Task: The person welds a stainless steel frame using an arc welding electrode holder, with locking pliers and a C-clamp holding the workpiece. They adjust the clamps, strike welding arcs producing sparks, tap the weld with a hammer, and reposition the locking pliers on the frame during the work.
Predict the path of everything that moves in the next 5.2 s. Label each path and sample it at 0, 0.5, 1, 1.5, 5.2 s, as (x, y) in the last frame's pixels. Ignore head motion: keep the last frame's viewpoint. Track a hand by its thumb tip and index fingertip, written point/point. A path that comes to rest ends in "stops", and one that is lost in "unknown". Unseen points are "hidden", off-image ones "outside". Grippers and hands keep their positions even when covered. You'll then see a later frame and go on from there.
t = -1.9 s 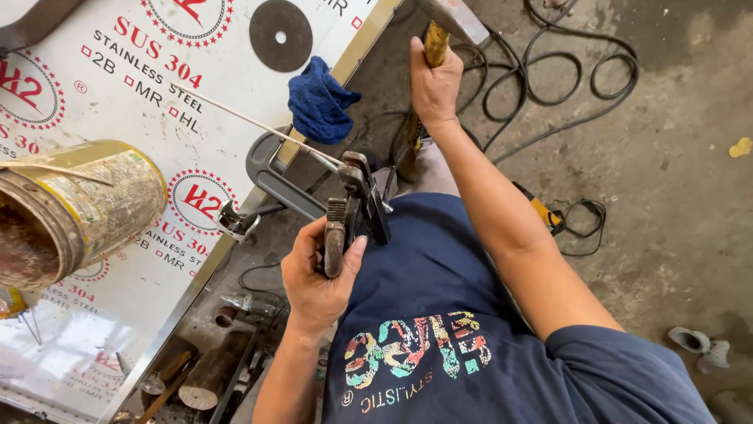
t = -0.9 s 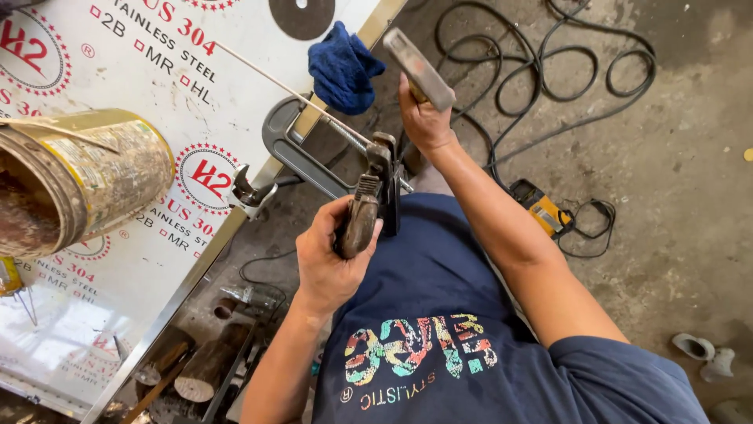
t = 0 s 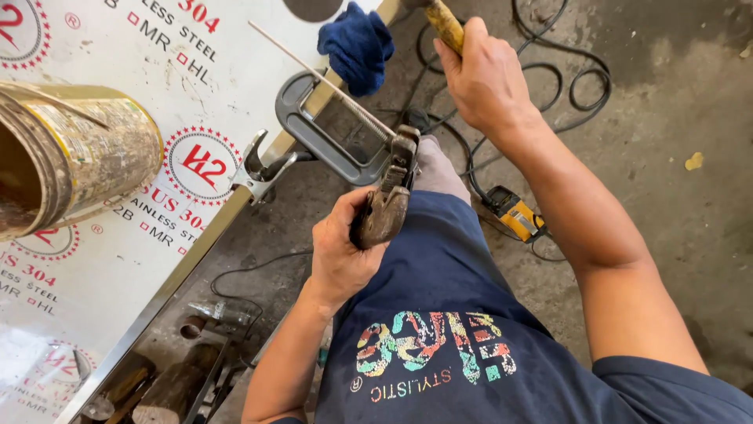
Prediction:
yellow-handled hammer: (448, 28) outside hidden hidden hidden
large rusty locking pliers: (381, 212) (379, 207) (381, 223) (406, 265) (359, 296)
black electrode holder with welding rod: (402, 159) (403, 161) (387, 168) (390, 215) (379, 229)
small silver locking pliers: (264, 170) (264, 170) (264, 170) (264, 170) (414, 223)
left hand: (391, 222)/(377, 187) (392, 222)/(378, 189) (390, 224)/(366, 199) (396, 270)/(370, 247) (376, 276)/(349, 256)
right hand: (439, 43)/(469, 46) outside/(507, 7) unknown

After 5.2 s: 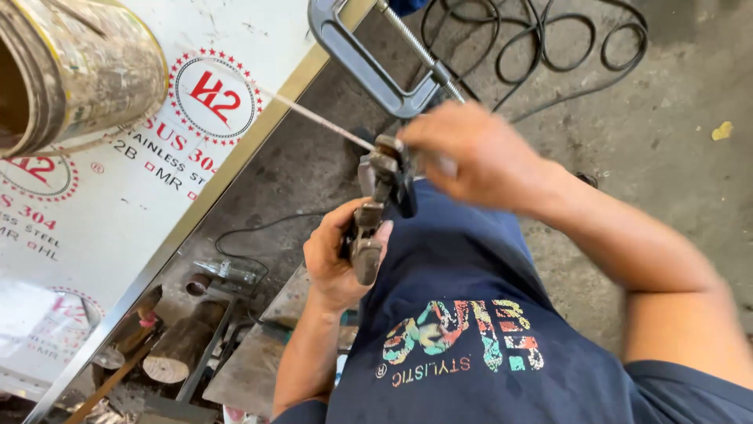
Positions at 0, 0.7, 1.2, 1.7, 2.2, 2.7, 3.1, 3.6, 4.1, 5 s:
large rusty locking pliers: (366, 244) (310, 228) (365, 218) (395, 195) (420, 197) (387, 176) (389, 168) stops
black electrode holder with welding rod: (392, 174) (337, 176) (389, 161) (429, 145) (464, 228) (427, 204) (429, 199) (427, 194) stops
left hand: (384, 225)/(358, 200) (337, 220)/(310, 205) (380, 207)/(360, 183) (401, 210)/(397, 172) (415, 233)/(422, 171) (389, 214)/(393, 126) (392, 211)/(383, 134) (393, 208)/(384, 135) stops

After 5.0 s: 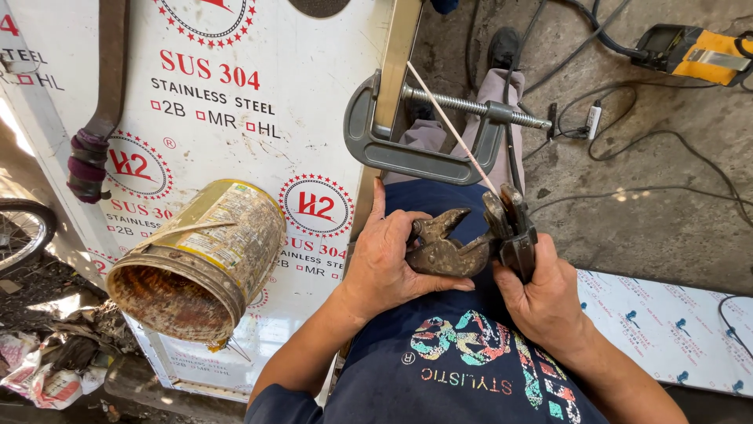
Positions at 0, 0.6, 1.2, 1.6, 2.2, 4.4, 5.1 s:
large rusty locking pliers: (446, 249) (444, 248) (445, 248) (445, 247) (446, 248) (318, 331) (335, 313)
black electrode holder with welding rod: (513, 232) (513, 233) (513, 233) (513, 233) (517, 235) (350, 272) (357, 262)
blue cloth: (444, 5) (444, 5) (444, 5) (444, 5) (444, 5) (390, 54) (376, 75)
left hand: (467, 290)/(430, 219) (466, 290)/(430, 218) (467, 291)/(433, 217) (467, 291)/(431, 217) (466, 291)/(430, 217) (364, 325)/(345, 300) (376, 308)/(365, 292)
right hand: (496, 263)/(514, 248) (499, 264)/(515, 249) (499, 265)/(517, 249) (500, 265)/(517, 249) (500, 265)/(517, 249) (410, 89)/(406, 85) (407, 83)/(397, 69)

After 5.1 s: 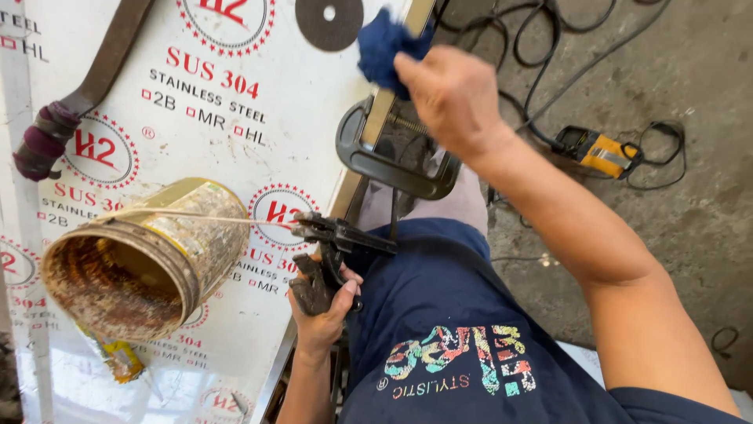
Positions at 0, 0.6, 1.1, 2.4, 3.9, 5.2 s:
yellow-handled hammer: hidden hidden (589, 41) (415, 157) (429, 108) (286, 106)
large rusty locking pliers: (312, 285) (326, 288) (326, 272) (319, 256) (315, 255) (302, 294)
black electrode holder with welding rod: (339, 236) (342, 232) (345, 223) (343, 214) (337, 215) (325, 246)
left hand: (353, 282)/(343, 266) (367, 274)/(347, 259) (363, 265)/(348, 251) (354, 263)/(345, 244) (350, 264)/(342, 244) (336, 288)/(325, 270)
right hand: (408, 65)/(403, 52) (454, 12)/(460, 13) (560, 13)/(540, 54) (406, 166)/(392, 184) (432, 94)/(415, 114) (312, 106)/(321, 109)

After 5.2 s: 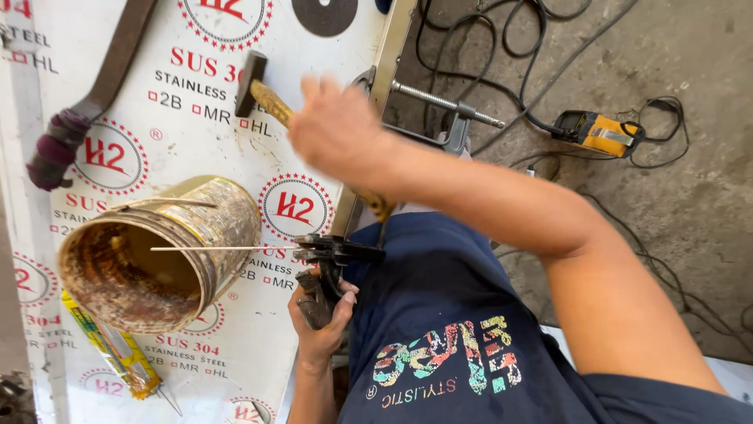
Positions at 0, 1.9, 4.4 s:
large rusty locking pliers: (314, 300) (352, 307) (339, 272)
black electrode holder with welding rod: (335, 251) (375, 263) (374, 228)
gray C-clamp: (418, 138) hidden (463, 81)
left hand: (348, 293)/(336, 275) (383, 306)/(374, 287) (378, 277)/(368, 249)

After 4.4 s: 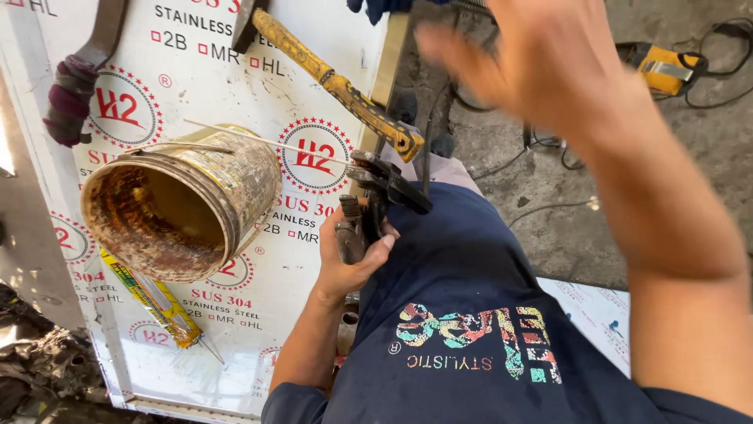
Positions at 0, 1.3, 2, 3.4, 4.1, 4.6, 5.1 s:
large rusty locking pliers: (349, 231) (305, 119) (340, 138) (428, 212) stops
black electrode holder with welding rod: (386, 184) (564, 216) (558, 217) (506, 175) (495, 180) stops
left hand: (390, 236)/(379, 207) (316, 134)/(286, 95) (350, 164)/(345, 127) (439, 210)/(422, 197) (432, 194)/(420, 186) stops

